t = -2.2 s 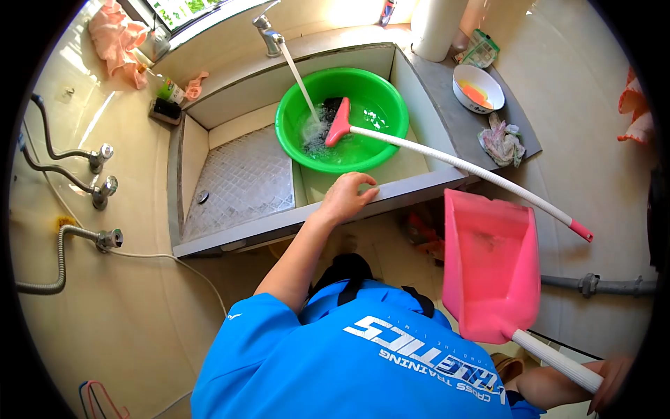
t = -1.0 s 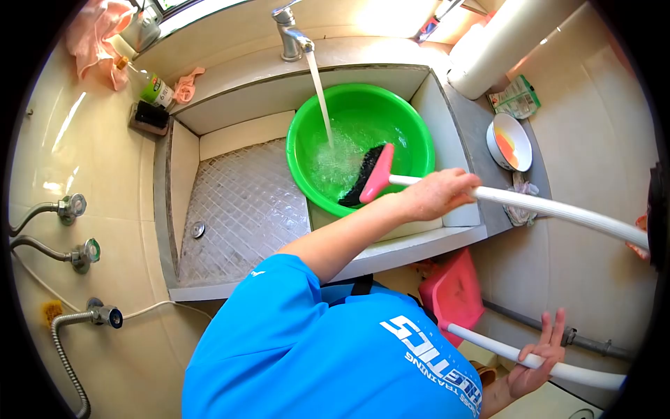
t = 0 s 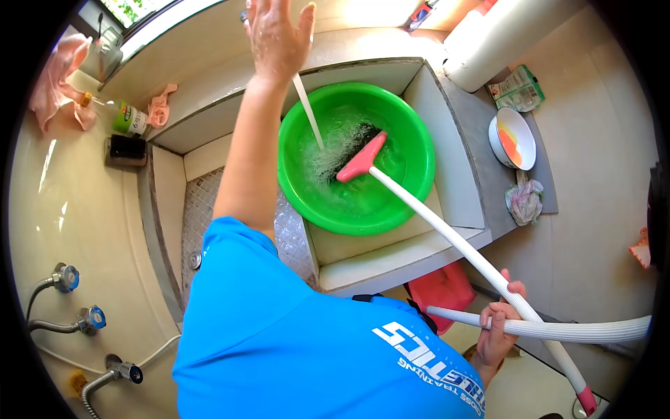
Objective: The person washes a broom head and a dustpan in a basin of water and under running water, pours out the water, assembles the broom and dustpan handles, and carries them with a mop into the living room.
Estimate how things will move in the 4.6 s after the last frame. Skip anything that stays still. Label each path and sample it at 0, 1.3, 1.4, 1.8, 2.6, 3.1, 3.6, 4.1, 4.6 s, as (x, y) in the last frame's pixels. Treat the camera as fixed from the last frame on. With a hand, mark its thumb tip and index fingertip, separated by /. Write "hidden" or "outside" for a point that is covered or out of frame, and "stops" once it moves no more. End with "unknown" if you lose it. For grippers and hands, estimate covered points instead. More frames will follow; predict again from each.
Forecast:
pink broom with white handle: (452, 237) (467, 141) (466, 113) (513, 127) (569, 106) (553, 81) hidden hidden hidden
pink dustpan with long white handle: (442, 296) (464, 306) (464, 310) (497, 306) (542, 364) (559, 351) (547, 285) (518, 291) (462, 325)
chrome faucet lever: (247, 15) (274, 8) stops
left hand: (321, 11)/outside (496, 157)/(485, 156) (501, 130)/(482, 131) (535, 129)/(514, 143) unknown
right hand: (499, 309)/(489, 316) (559, 385)/(542, 373) (560, 385)/(541, 373) (572, 334)/(563, 312) (632, 319)/(621, 307) unknown

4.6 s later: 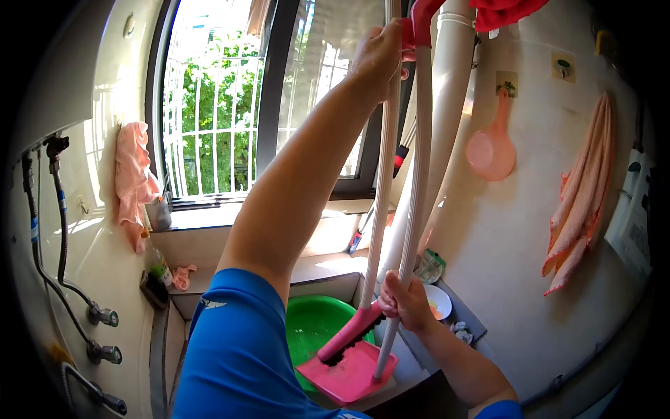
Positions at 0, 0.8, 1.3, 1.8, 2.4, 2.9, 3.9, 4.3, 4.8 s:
pink broom with white handle: (385, 173) (379, 209) hidden hidden (384, 276) (389, 284) (518, 366) (554, 416) hidden
pink dustpan with long white handle: (354, 373) (369, 361) hidden hidden (356, 336) (360, 336) (435, 376) (468, 415) outside
left hand: (400, 23)/(406, 37) (449, 36)/(433, 45) unknown

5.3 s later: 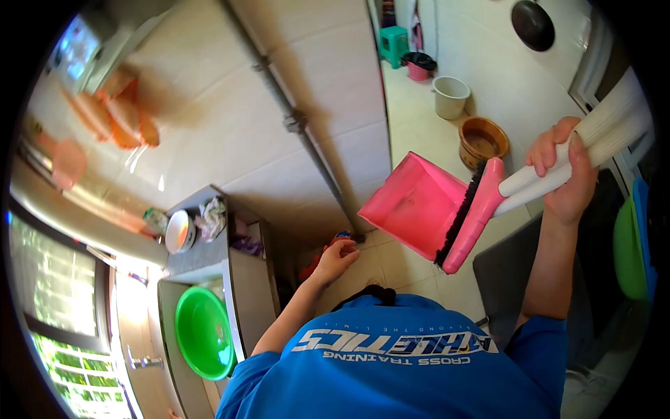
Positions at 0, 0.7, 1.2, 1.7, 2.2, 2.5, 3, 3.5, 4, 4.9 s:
pink broom with white handle: (523, 178) (513, 109) (505, 72) (475, 49) (412, 24) (388, 23) (375, 14) (366, 14) (353, 11) outside
pink dustpan with long white handle: (419, 207) (463, 112) (475, 80) (461, 60) (400, 41) (385, 42) (386, 28) (372, 22) (347, 19) (357, 3)
left hand: (357, 252)/(351, 242) (414, 174)/(413, 173) (445, 119)/(442, 119) (443, 88)/(437, 90) (395, 55)/(389, 56) (381, 50)/(373, 51) (387, 29)/(380, 30) (372, 29)/(366, 30) (340, 26)/(337, 28) (335, 15)/(333, 17)
right hand: (577, 135)/(558, 136) (528, 92)/(524, 95) (510, 60)/(508, 62) (475, 40)/(474, 41) (410, 12)/(412, 15) (381, 11)/(384, 14) (363, 4)/(364, 9) (357, 8)/(356, 12) (352, 5)/(353, 7) outside

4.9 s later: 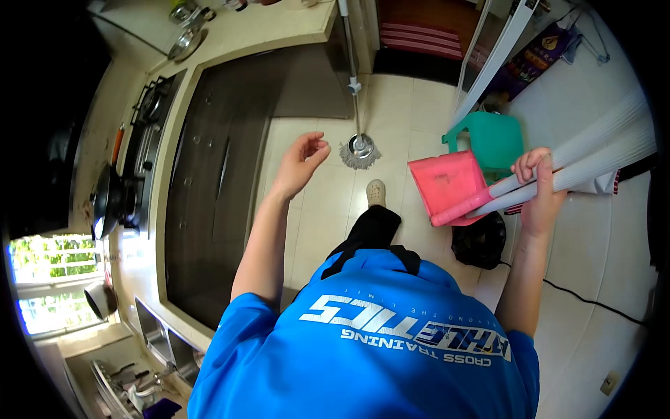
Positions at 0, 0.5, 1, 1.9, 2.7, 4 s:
pink broom with white handle: (508, 185) (469, 34) outside outside outside outside
pink dustpan with long white handle: (449, 189) (418, 42) outside outside outside outside
round-headed mop with metal pole: (351, 58) (350, 52) (342, 43) outside outside outside
left hand: (327, 150)/(323, 136) (356, 15)/(344, 10) outside outside outside outside
right hand: (543, 155)/(532, 167) (494, 12)/(487, 25) outside outside outside outside

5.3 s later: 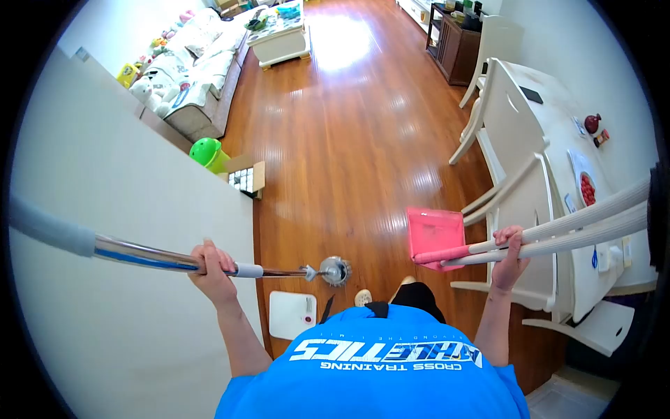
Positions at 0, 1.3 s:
pink broom with white handle: (487, 246) (431, 21)
pink dustpan with long white handle: (437, 238) (409, 28)
round-headed mop with metal pole: (225, 268) (295, 16)
left hand: (205, 242)/(212, 264) (294, 12)/(294, 14)
right hand: (519, 232)/(508, 237) (440, 11)/(439, 16)

